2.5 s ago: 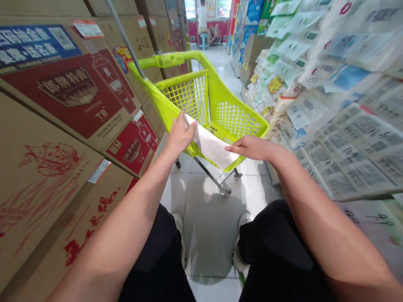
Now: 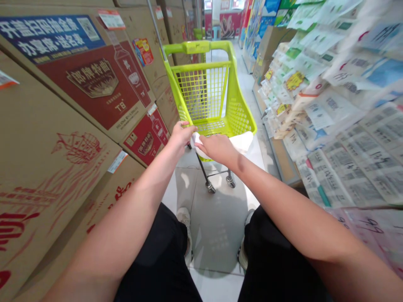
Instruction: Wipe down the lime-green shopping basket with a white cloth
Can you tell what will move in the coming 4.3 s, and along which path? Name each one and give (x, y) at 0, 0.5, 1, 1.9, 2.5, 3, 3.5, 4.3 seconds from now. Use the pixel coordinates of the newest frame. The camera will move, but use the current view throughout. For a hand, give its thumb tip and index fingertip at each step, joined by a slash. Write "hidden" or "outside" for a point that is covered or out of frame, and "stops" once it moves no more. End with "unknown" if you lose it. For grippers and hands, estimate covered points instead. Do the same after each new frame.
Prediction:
lime-green shopping cart: (209, 107) (214, 108) (222, 111) (228, 112) (228, 113) (231, 113) (230, 113) (236, 113)
white cloth: (224, 143) (226, 145) (228, 150) (229, 155) (228, 155) (230, 158) (229, 153) (232, 154)
left hand: (197, 130)/(191, 123) (199, 129)/(199, 116) (205, 129)/(198, 113) (202, 131)/(199, 115) (195, 130)/(200, 112) (207, 130)/(206, 115) (197, 126)/(201, 109) (201, 127)/(204, 111)
right hand: (195, 145)/(204, 143) (209, 147)/(215, 144) (207, 150)/(213, 149) (207, 153)/(214, 154) (209, 153)/(216, 154) (201, 153)/(209, 152) (215, 152)/(222, 153) (212, 151)/(219, 152)

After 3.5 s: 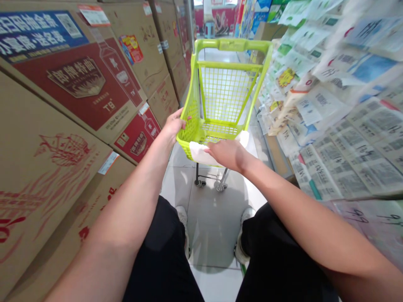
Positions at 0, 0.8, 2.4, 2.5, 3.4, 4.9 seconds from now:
white cloth: (220, 151) (223, 152) (225, 154) (220, 153) (205, 170) (220, 147)
left hand: (188, 125)/(192, 108) (192, 125)/(195, 109) (198, 130)/(198, 114) unknown
right hand: (206, 150)/(213, 151) (203, 150)/(210, 150) (195, 151)/(201, 150) (197, 152)/(204, 150) (217, 153)/(221, 156) (205, 157)/(209, 147)

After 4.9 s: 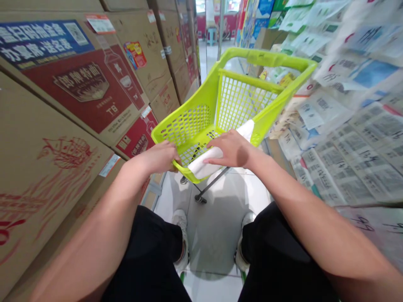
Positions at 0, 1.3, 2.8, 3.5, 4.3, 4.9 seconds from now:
lime-green shopping cart: hidden (249, 133) (252, 124) (247, 124) (246, 118) (246, 117)
white cloth: (220, 151) (241, 154) (264, 140) (252, 142) (228, 145) (234, 143)
right hand: (204, 160)/(209, 150) (198, 146)/(211, 149) (225, 137)/(230, 140) (215, 135)/(222, 140) (190, 141)/(200, 137) (204, 136)/(218, 139)

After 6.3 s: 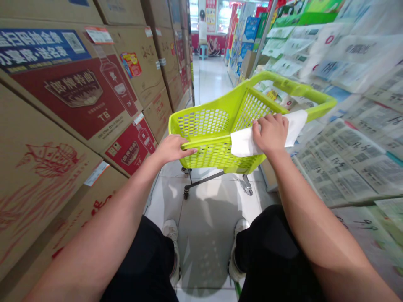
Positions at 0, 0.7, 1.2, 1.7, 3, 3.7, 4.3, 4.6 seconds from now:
white cloth: (268, 134) (274, 131) (270, 134) (256, 139) (216, 147) (238, 145) (253, 142) (247, 149)
left hand: (197, 149)/(185, 151) (193, 152)/(184, 151) (193, 152)/(184, 151) (193, 151)/(185, 151) (196, 146)/(196, 139) (201, 141)/(196, 141) (196, 130)/(189, 140) unknown
right hand: (251, 123)/(253, 127) (255, 122)/(259, 122) (253, 124)/(256, 124) (240, 128)/(244, 128) (202, 151)/(201, 136) (223, 135)/(227, 141) (237, 130)/(247, 139) (223, 141)/(234, 146)

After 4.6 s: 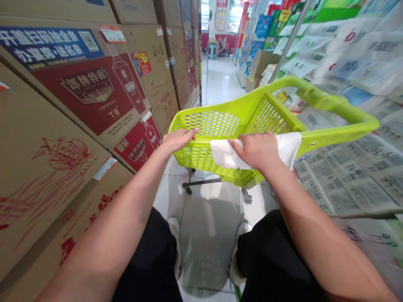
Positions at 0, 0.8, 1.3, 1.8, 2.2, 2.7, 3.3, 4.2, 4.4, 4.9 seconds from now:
lime-green shopping cart: (247, 134) (236, 132) (233, 133) (235, 132) (237, 130) (237, 130) (228, 132) (225, 138) (225, 138) (250, 139)
white cloth: (255, 151) (241, 149) (218, 149) (217, 156) (218, 155) (301, 131) (265, 145) (186, 125) (218, 122) (233, 132)
right hand: (230, 141)/(241, 147) (237, 143)/(238, 140) (240, 151)/(237, 141) (247, 147)/(249, 142) (267, 137)/(253, 138) (372, 91)/(354, 68) (288, 123)/(279, 139) (247, 114)/(231, 112) (320, 77)/(297, 73) (240, 121)/(246, 120)

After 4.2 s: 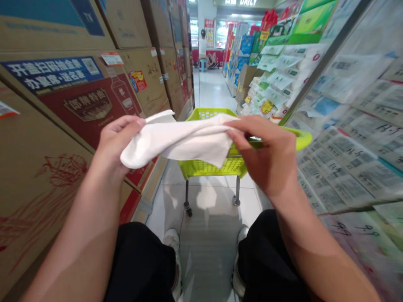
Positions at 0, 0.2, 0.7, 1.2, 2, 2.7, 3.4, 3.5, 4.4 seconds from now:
lime-green shopping cart: (215, 148) (215, 148) (236, 149) (244, 149) (215, 143) (219, 141) (222, 141) (220, 142) (217, 130)
white cloth: (183, 139) (210, 135) (224, 142) (254, 147) (231, 140) (227, 142) (238, 142) (235, 141) (208, 142)
left hand: (147, 123)/(143, 123) (143, 95)/(151, 99) (190, 100)/(196, 117) (195, 109)/(200, 127) (157, 122)/(169, 126) (159, 127)/(170, 131) (162, 128)/(173, 131) (162, 127)/(171, 131) (187, 131)/(186, 125)
right hand: (232, 129)/(220, 128) (284, 100)/(267, 97) (228, 134)/(234, 131) (268, 136)/(269, 143) (234, 146)/(247, 141) (165, 160)/(186, 130) (188, 145)/(200, 133) (191, 139)/(201, 132) (220, 142)/(221, 135)

